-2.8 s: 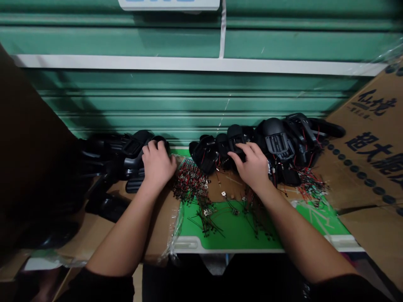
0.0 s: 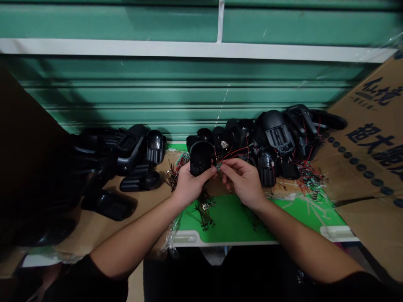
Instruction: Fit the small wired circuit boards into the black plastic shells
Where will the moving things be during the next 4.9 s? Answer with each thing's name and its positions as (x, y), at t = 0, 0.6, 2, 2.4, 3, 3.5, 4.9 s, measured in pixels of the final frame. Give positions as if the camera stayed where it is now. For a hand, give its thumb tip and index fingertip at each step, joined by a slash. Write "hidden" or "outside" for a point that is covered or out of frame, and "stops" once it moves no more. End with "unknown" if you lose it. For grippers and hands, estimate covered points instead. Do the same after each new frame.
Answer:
black plastic shell: (201, 158) (204, 160) (197, 154) (194, 152) (191, 152) (198, 155) (208, 159)
small circuit board with red wires: (219, 166) (219, 170) (212, 165) (210, 163) (206, 162) (214, 168) (227, 173)
left hand: (219, 170)/(213, 165) (219, 174)/(212, 173) (212, 167)/(207, 161) (208, 165)/(203, 159) (203, 162)/(198, 160) (213, 169)/(209, 161) (222, 175)/(214, 167)
right hand: (221, 167)/(221, 167) (216, 173)/(222, 178) (232, 173)/(224, 171) (231, 175)/(231, 171) (240, 155)/(243, 158) (235, 160)/(238, 161) (227, 174)/(226, 168)

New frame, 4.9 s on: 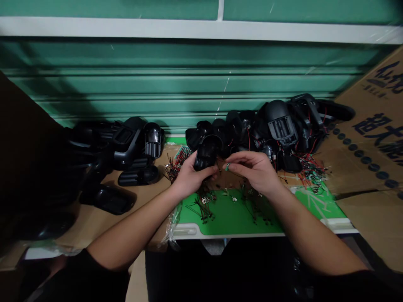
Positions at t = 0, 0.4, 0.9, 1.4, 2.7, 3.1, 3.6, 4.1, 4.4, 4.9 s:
black plastic shell: (207, 153) (214, 158) (216, 160) (217, 163) (213, 160) (214, 159) (216, 161) stops
small circuit board with red wires: (227, 167) (223, 164) (222, 161) (222, 163) (220, 175) (220, 169) (219, 167) stops
left hand: (221, 169)/(213, 160) (227, 176)/(219, 163) (227, 177)/(220, 162) (226, 178)/(221, 164) (220, 174)/(216, 163) (224, 175)/(216, 165) (228, 175)/(219, 166) (226, 174)/(220, 167) (226, 170)/(222, 169) (227, 170)/(222, 167)
right hand: (227, 168)/(226, 161) (225, 163)/(223, 160) (225, 163)/(222, 159) (223, 164)/(226, 164) (221, 178)/(221, 181) (224, 169)/(223, 170) stops

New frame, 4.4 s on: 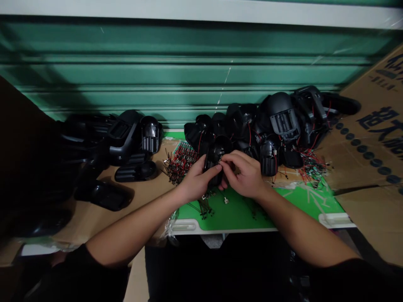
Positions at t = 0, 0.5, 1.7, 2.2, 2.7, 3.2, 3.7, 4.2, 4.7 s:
black plastic shell: (215, 158) (215, 159) (215, 158) (216, 160) (217, 159) (216, 159) (219, 157) (217, 159) (207, 154)
small circuit board with red wires: (220, 160) (221, 160) (220, 162) (220, 164) (221, 165) (220, 166) (222, 163) (224, 157) (213, 152)
left hand: (226, 166)/(221, 164) (226, 166)/(221, 162) (226, 170)/(220, 163) (226, 173)/(221, 164) (225, 173)/(221, 164) (223, 173)/(220, 164) (226, 175)/(222, 162) (226, 167)/(221, 164) (214, 157)/(213, 162)
right hand: (223, 164)/(220, 164) (225, 164)/(221, 163) (224, 165)/(220, 164) (225, 168)/(219, 166) (224, 168)/(218, 167) (223, 171)/(216, 167) (223, 165)/(232, 167) (227, 158)/(232, 151) (220, 165)/(224, 160)

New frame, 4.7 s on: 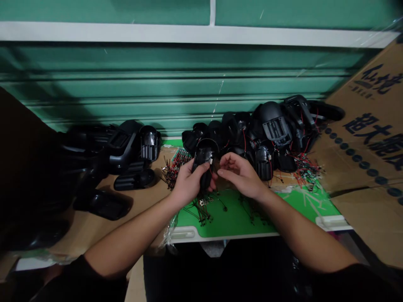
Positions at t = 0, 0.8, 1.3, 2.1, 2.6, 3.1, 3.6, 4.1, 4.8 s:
black plastic shell: (205, 161) (208, 159) (245, 131) (217, 126) (217, 128) stops
black plastic shell: (149, 143) (149, 143) (149, 143) (149, 143) (149, 138) (153, 140) (168, 135) (204, 157) (207, 163)
small circuit board with red wires: hidden hidden hidden hidden hidden (210, 193) (214, 190) (217, 163) (212, 163)
left hand: (212, 163)/(210, 168) (212, 162)/(211, 160) (209, 166)/(208, 166) (202, 165)/(202, 163) (163, 149)/(148, 140) (160, 152)/(142, 136) (186, 144)/(175, 138) (220, 172)/(210, 163) (218, 176)/(211, 159)
right hand: (217, 171)/(221, 167) (215, 171)/(218, 173) (240, 140)/(248, 143) (206, 132)/(219, 125) (209, 136)/(216, 120) (212, 194)/(211, 190) (219, 197)/(214, 190) (218, 165)/(218, 158) (216, 165)/(211, 161)

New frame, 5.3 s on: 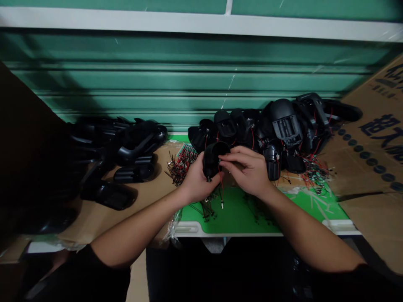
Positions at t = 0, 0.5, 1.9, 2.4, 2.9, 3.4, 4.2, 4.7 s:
black plastic shell: (215, 159) (216, 162) (217, 158) (225, 163) (212, 155) (218, 157) stops
small circuit board with red wires: (220, 159) (221, 162) (217, 173) (217, 179) (219, 171) (222, 164) stops
left hand: (225, 174)/(218, 155) (224, 178)/(219, 157) (216, 172)/(216, 154) (212, 174)/(218, 153) (215, 166)/(214, 153) (231, 174)/(223, 166) (231, 174)/(221, 163) (226, 175)/(220, 163)
right hand: (224, 162)/(218, 158) (220, 164)/(226, 161) (215, 175)/(222, 184) (216, 178)/(224, 182) (219, 173)/(221, 176) (225, 167)/(221, 167) stops

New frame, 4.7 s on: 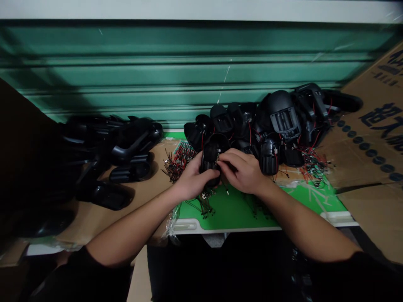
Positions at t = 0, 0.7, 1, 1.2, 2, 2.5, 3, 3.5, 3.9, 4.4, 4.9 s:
left hand: (222, 171)/(216, 160) (219, 162)/(216, 161) (217, 163)/(216, 161) (216, 161)/(216, 159) (216, 161)/(215, 161) (215, 163)/(214, 160) (219, 170)/(214, 159) (221, 173)/(214, 159) stops

